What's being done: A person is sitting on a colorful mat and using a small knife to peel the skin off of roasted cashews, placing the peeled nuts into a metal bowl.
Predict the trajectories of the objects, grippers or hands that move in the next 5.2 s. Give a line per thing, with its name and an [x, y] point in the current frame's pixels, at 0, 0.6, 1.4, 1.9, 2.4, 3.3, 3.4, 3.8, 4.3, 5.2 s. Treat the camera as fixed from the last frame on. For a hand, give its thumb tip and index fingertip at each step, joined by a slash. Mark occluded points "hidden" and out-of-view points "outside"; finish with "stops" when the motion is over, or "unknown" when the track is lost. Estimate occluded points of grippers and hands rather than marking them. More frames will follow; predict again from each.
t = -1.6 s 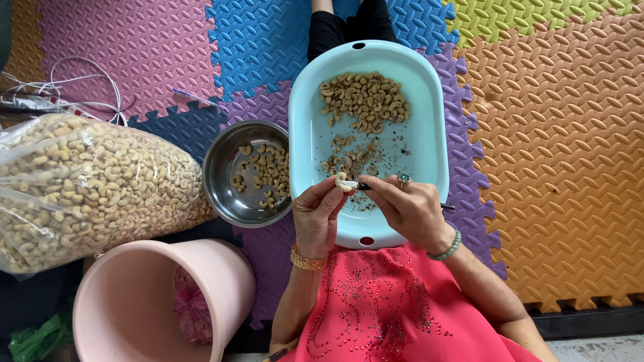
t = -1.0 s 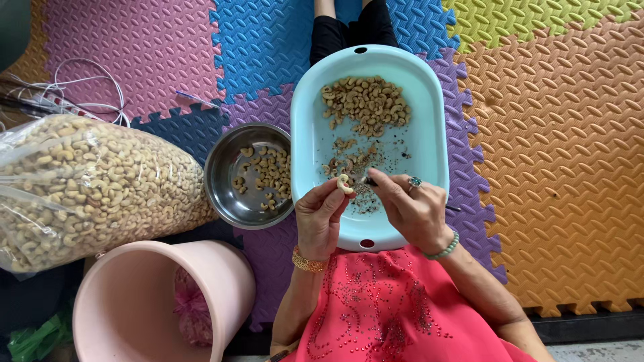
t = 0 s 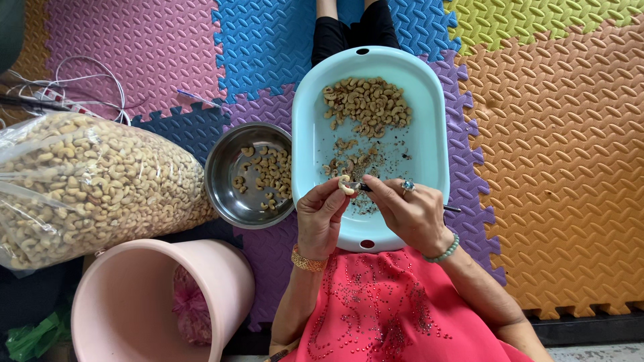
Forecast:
small black-handled knife: [363, 186] [363, 187] [372, 177] [364, 188] [371, 181] [362, 180] [369, 178] [386, 177] [365, 194] [362, 194]
right hand: [375, 192]/[365, 179] [376, 190]/[365, 179] [383, 184]/[373, 170] [374, 192]/[365, 182] [384, 187]/[373, 176] [373, 185]/[360, 172] [380, 185]/[369, 174] [394, 182]/[383, 174] [377, 199]/[366, 190] [375, 197]/[364, 187]

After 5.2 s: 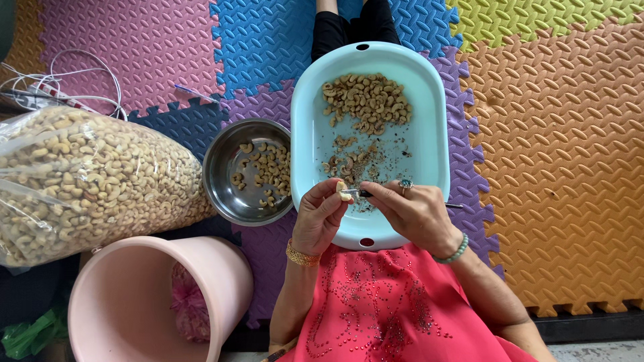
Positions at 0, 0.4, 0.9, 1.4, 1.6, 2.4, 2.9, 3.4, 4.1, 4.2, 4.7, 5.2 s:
small black-handled knife: [363, 193] [360, 188] [369, 182] [376, 181] [377, 179] [368, 191] [370, 196] [372, 200] [366, 193] stops
single cashew nut: [342, 190] [340, 188] [343, 189] [338, 183] [338, 184] [344, 180] [353, 190] [358, 190] [352, 184] stops
left hand: [337, 198]/[339, 179] [334, 196]/[334, 180] [338, 196]/[339, 182] [338, 190]/[335, 183] [337, 190]/[334, 183] [342, 190]/[336, 174] [352, 203]/[348, 184] [353, 204]/[348, 187] [349, 197]/[344, 181] stops
right hand: [376, 196]/[365, 186] [375, 191]/[361, 178] [381, 187]/[369, 174] [386, 187]/[376, 177] [386, 185]/[376, 175] [375, 194]/[365, 184] [378, 197]/[366, 189] [385, 205]/[375, 195] [378, 197]/[368, 187] stops

